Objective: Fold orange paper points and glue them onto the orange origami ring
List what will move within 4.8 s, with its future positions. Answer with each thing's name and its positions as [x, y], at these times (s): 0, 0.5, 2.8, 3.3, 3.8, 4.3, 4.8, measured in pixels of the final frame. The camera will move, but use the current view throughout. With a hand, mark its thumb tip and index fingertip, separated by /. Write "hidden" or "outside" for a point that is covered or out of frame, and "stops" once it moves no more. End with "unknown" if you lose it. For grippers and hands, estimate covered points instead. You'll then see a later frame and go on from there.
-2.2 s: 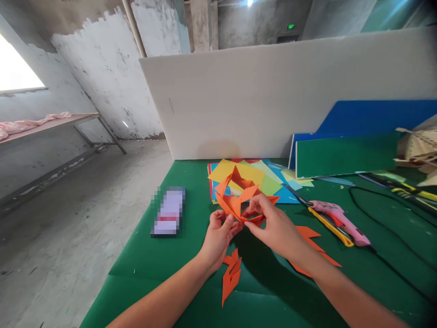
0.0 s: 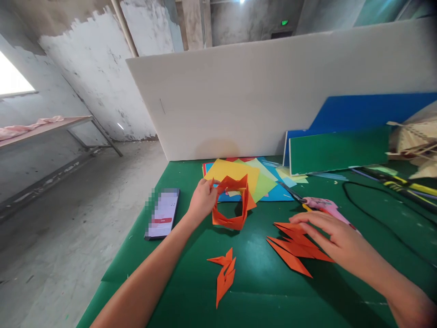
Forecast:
orange origami ring: [231, 203] [234, 200] [233, 189] stops
pink hot glue gun: [328, 208] [328, 208] [326, 200] [322, 201] [314, 207] stops
folded orange paper point: [290, 258] [290, 258] [281, 254] [257, 217] stops
left hand: [213, 189]/[220, 186] [216, 187]/[221, 188] [275, 262]/[285, 261] [270, 221]/[261, 217] [258, 213]/[260, 211] [260, 212]/[262, 212] [257, 209]/[261, 210]
right hand: [303, 227]/[292, 223] [333, 213]/[342, 213] [315, 214]/[323, 212] [311, 216]/[320, 215] [304, 223]/[319, 224] [305, 223]/[316, 226] [309, 224]/[322, 232]

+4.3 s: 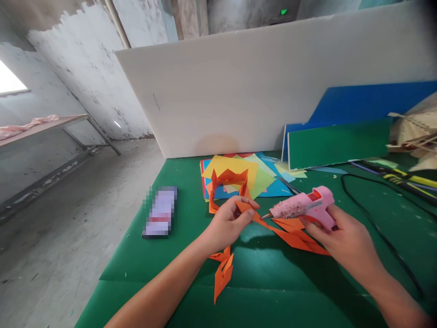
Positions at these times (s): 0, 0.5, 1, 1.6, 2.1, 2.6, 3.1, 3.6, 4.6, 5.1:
pink hot glue gun: [309, 205] [310, 205] [310, 205] [313, 206] [314, 206] [315, 207] [316, 208] [318, 210] [313, 201] [312, 199]
folded orange paper point: [251, 213] [251, 213] [251, 213] [251, 214] [252, 214] [251, 214] [248, 210] [245, 207] [241, 201] [222, 189]
left hand: [255, 209]/[257, 209] [252, 206]/[256, 207] [251, 206]/[257, 207] [249, 206]/[255, 207] [250, 206]/[256, 208] [251, 206]/[257, 207] [247, 202]/[252, 203] [246, 201]/[250, 201] [240, 193]/[243, 193] [223, 186]/[218, 176]
right hand: [302, 219]/[313, 221] [306, 220]/[319, 228] [310, 219]/[322, 230] [308, 220]/[322, 229] [301, 223]/[327, 232] [313, 220]/[325, 229] [314, 221]/[319, 225] [316, 221]/[316, 217] [304, 218]/[318, 214] [321, 206]/[325, 210]

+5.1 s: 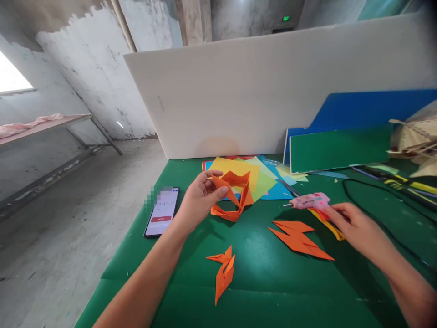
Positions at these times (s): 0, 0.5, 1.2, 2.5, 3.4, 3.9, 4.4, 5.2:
pink hot glue gun: [315, 202] [309, 206] [315, 202] hidden [297, 215] stops
folded orange paper point: [225, 190] [224, 186] [224, 190] [224, 191] [222, 190] [232, 194] [243, 225] [262, 183]
yellow-handled knife: [317, 215] [317, 215] [317, 215] [317, 215] [308, 180] [287, 178] stops
left hand: [229, 187]/[223, 176] [228, 185]/[211, 176] [223, 184]/[223, 178] [222, 183]/[226, 179] [222, 184]/[225, 179] [230, 200]/[224, 193] [209, 196]/[206, 202] [225, 202]/[226, 198]

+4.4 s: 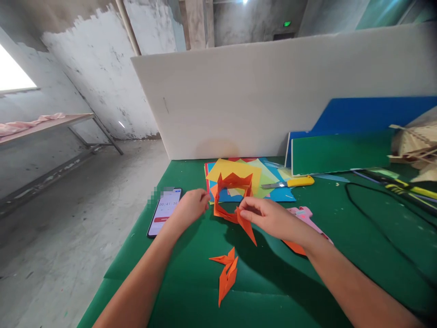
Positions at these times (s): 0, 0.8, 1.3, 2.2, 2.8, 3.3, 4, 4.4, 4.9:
folded orange paper point: [247, 226] [266, 186] [263, 179] [250, 187] [249, 187] [251, 188] stops
left hand: [212, 197]/[210, 202] [228, 203]/[230, 200] [241, 216]/[241, 207] [241, 213]/[241, 205] [241, 213]/[241, 203] [241, 214]/[241, 205] [241, 208]/[240, 201] stops
right hand: [241, 212]/[243, 218] [270, 174]/[269, 178] [269, 170]/[271, 173] [253, 180]/[257, 185] [253, 181]/[256, 185] [243, 199]/[247, 181] [242, 200]/[245, 184] [243, 199]/[247, 182] [244, 203]/[246, 185]

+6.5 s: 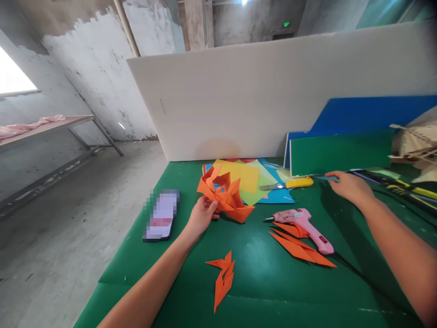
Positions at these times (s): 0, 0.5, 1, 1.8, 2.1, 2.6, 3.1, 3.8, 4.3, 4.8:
pink hot glue gun: [301, 220] [301, 220] [301, 220] [301, 220] [301, 220] [309, 215] [340, 203] [339, 204] [337, 205] [332, 218]
folded orange paper point: [234, 188] [233, 197] [237, 197] stops
folded orange paper point: [293, 229] [293, 229] [293, 229] [293, 229] [293, 229] [293, 229] [295, 229] [293, 231] [273, 218] [272, 216]
folded orange paper point: [318, 259] [318, 259] [318, 259] [318, 259] [318, 259] [318, 259] [329, 257] [304, 259] [285, 254] [289, 254]
translucent glue stick: [324, 178] [319, 181] [304, 175] [281, 205] [329, 198] [322, 210] [363, 198] [354, 196] [355, 197] [347, 212]
left hand: [220, 201]/[213, 199] [211, 211]/[205, 218] [227, 234]/[227, 246] [322, 207]/[332, 209] [353, 298]/[356, 271] [314, 294]/[318, 281] [323, 266]/[317, 239] [301, 258]/[298, 248] [294, 256]/[285, 229] [343, 238]/[348, 233]
right hand: [329, 180]/[325, 178] [327, 183]/[322, 183] [336, 189]/[331, 196] [324, 227]/[314, 203] [322, 223]/[329, 223] [311, 227]/[330, 229] [338, 217]/[366, 226] [337, 218]/[362, 224] [334, 220]/[356, 223] [336, 237]/[353, 237]

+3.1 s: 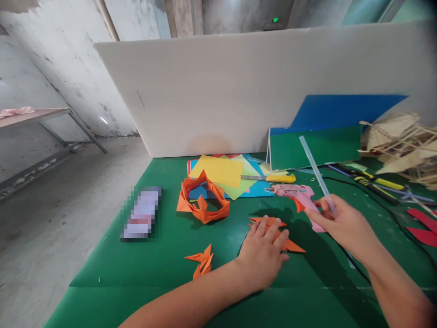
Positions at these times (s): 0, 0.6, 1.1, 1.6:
pink hot glue gun: [300, 195] [300, 196] [298, 197] [291, 208]
folded orange paper point: [269, 221] [265, 224] [248, 212] [245, 210]
folded orange paper point: [293, 246] [271, 249] [257, 246] [259, 245]
translucent glue stick: [325, 190] [319, 188] [319, 189] [311, 203]
left hand: [291, 254]/[287, 230] [270, 248]/[269, 239] [265, 247]/[260, 222] [304, 227]/[310, 223]
right hand: [305, 208]/[327, 215] [304, 209]/[324, 213] [301, 212]/[320, 213] [301, 227]/[316, 226]

